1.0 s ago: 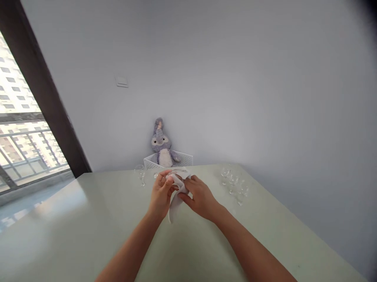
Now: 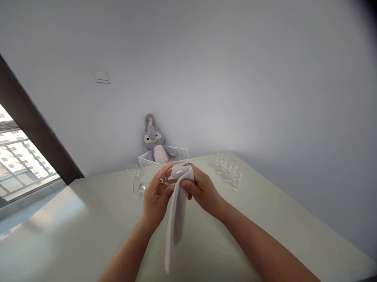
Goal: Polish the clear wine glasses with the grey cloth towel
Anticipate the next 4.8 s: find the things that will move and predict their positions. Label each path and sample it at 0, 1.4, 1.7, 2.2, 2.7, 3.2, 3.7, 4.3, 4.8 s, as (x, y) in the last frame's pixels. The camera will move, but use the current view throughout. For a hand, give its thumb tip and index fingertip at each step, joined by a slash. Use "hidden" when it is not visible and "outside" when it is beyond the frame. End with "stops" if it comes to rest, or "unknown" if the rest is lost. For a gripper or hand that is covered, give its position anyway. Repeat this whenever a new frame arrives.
grey cloth towel: (178, 208) (184, 180) (187, 185) (186, 186) (188, 197) (191, 210) (181, 196) (176, 169) (188, 185)
clear wine glass: (171, 175) (161, 176) (161, 177) (163, 176) (161, 179) (164, 183) (175, 174) (168, 179) (181, 174)
left hand: (174, 186)/(169, 167) (172, 184)/(164, 166) (170, 183)/(161, 165) (169, 182)/(162, 166) (169, 188)/(173, 170) (173, 189)/(176, 171) (169, 182)/(170, 171) (166, 183)/(167, 181) (175, 188)/(178, 182)
right hand: (182, 179)/(177, 180) (192, 165)/(189, 161) (193, 165)/(191, 164) (188, 173)/(177, 176) unknown

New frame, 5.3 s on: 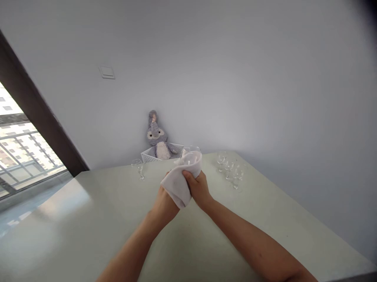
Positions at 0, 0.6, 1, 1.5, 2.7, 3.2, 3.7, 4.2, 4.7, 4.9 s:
grey cloth towel: (180, 182) (171, 200) (172, 188) (172, 229) (168, 236) (168, 236) (172, 244) (191, 205) (193, 197) (190, 219)
clear wine glass: (187, 160) (172, 172) (160, 170) (152, 171) (249, 187) stops
clear wine glass: (139, 168) (139, 168) (139, 168) (139, 168) (139, 171) (139, 171) (140, 169) (165, 180) (174, 189) (175, 190)
right hand: (184, 172)/(182, 170) (171, 185)/(169, 186) (177, 183)/(175, 184) (173, 222)/(174, 203) (249, 200)/(255, 207) (181, 217)/(178, 212) (163, 219)/(172, 225) (197, 200)/(196, 190) (198, 194)/(197, 181) (187, 203)/(184, 190)

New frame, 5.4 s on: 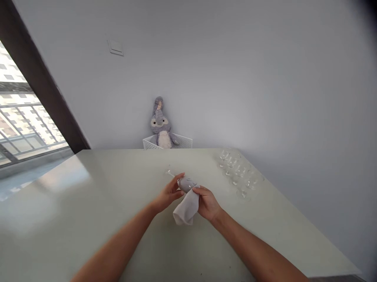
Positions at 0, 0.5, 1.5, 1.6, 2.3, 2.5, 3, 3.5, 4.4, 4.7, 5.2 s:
grey cloth towel: (187, 205) (186, 203) (185, 201) (189, 200) (191, 177) (183, 190) (194, 190) (191, 191) (186, 193) (187, 194) (183, 205)
clear wine glass: (183, 183) (184, 185) (186, 183) (186, 184) (178, 181) (182, 188) (188, 181) (187, 178) (169, 176) (164, 173) (173, 184)
left hand: (183, 191)/(185, 176) (184, 189)/(187, 179) (180, 185)/(183, 178) (179, 186)/(182, 178) (174, 185)/(173, 187) (180, 193)/(178, 198) (183, 191)/(186, 181) (189, 199)/(188, 181) (169, 174)/(166, 168) (167, 175)/(161, 168) (181, 190)/(168, 175)
right hand: (191, 190)/(188, 187) (189, 192)/(185, 190) (189, 193)/(187, 188) (192, 188)/(189, 186) (192, 191)/(190, 177) (188, 195)/(181, 188) (206, 176)/(202, 188) (186, 193)/(185, 190) (201, 192)/(192, 187) (196, 193)/(190, 181) (186, 193)/(190, 199)

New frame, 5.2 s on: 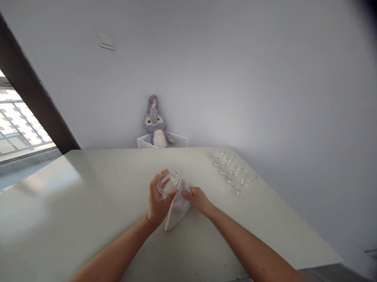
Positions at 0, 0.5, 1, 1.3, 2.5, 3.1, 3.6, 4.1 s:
grey cloth towel: (178, 205) (180, 198) (186, 204) (188, 208) (188, 240) (202, 215) (191, 210) (191, 211)
clear wine glass: (167, 184) (186, 210) (253, 196) stops
left hand: (176, 190)/(162, 175) (191, 219)/(185, 200) (188, 214)/(190, 195) (187, 205)/(190, 191) (177, 211)/(196, 206) (176, 191)/(176, 185) (188, 189)/(186, 184) (185, 185)/(185, 185)
right hand: (181, 193)/(186, 199) (188, 195)/(187, 192) (243, 202)/(250, 219) (247, 202)/(253, 218) (202, 245)/(205, 241) (220, 209)/(216, 211) (202, 219)/(193, 218) (204, 219)/(194, 220)

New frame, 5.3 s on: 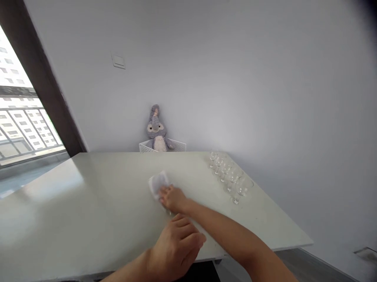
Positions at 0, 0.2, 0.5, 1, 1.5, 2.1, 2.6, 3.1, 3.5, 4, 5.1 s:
grey cloth towel: (159, 186) (133, 227) (185, 169) (154, 162) (119, 216) (166, 224) (159, 232) stops
clear wine glass: (234, 180) (234, 180) (234, 180) (234, 180) (234, 180) (234, 180) (234, 180) (234, 180) (230, 182) (201, 176) (128, 164)
clear wine glass: (241, 190) (241, 190) (241, 190) (241, 190) (241, 190) (241, 190) (240, 187) (208, 183) (206, 183) (154, 166) (131, 159)
left hand: (199, 245)/(207, 246) (186, 257)/(194, 262) (152, 246)/(158, 243) unknown
right hand: (160, 201)/(159, 195) (151, 239)/(144, 234) (188, 172)/(186, 172) (153, 170)/(151, 167) (132, 228)/(122, 225) (227, 211)/(222, 208) (237, 196)/(238, 191) (239, 189)/(241, 184) (228, 187)/(230, 182) (197, 182)/(196, 181) (191, 193)/(188, 197)

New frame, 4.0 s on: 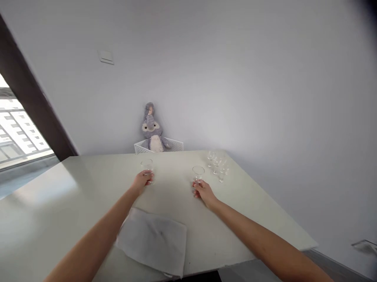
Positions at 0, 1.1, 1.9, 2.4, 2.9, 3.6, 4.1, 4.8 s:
clear wine glass: (198, 178) (119, 168) (116, 169) stops
clear wine glass: (147, 170) (120, 162) stops
clear wine glass: (223, 172) (223, 172) (214, 172) (162, 178) (162, 178) (138, 178) (129, 174) (129, 171)
clear wine glass: (216, 164) (216, 164) (216, 164) (216, 164) (211, 165) (153, 164) (132, 163) (132, 163)
left hand: (155, 174)/(152, 172) (129, 182)/(125, 178) (117, 181)/(115, 178) (113, 185)/(110, 181) (108, 182)/(106, 176) (143, 182)/(143, 181) (134, 181)/(134, 177) (130, 182)/(127, 179)
right hand: (194, 184)/(193, 184) (187, 199)/(184, 202) (209, 181)/(211, 178) (200, 184)/(202, 178) (206, 170)/(210, 168) (150, 174)/(151, 169) (159, 178)/(159, 170) (209, 164)/(214, 161)

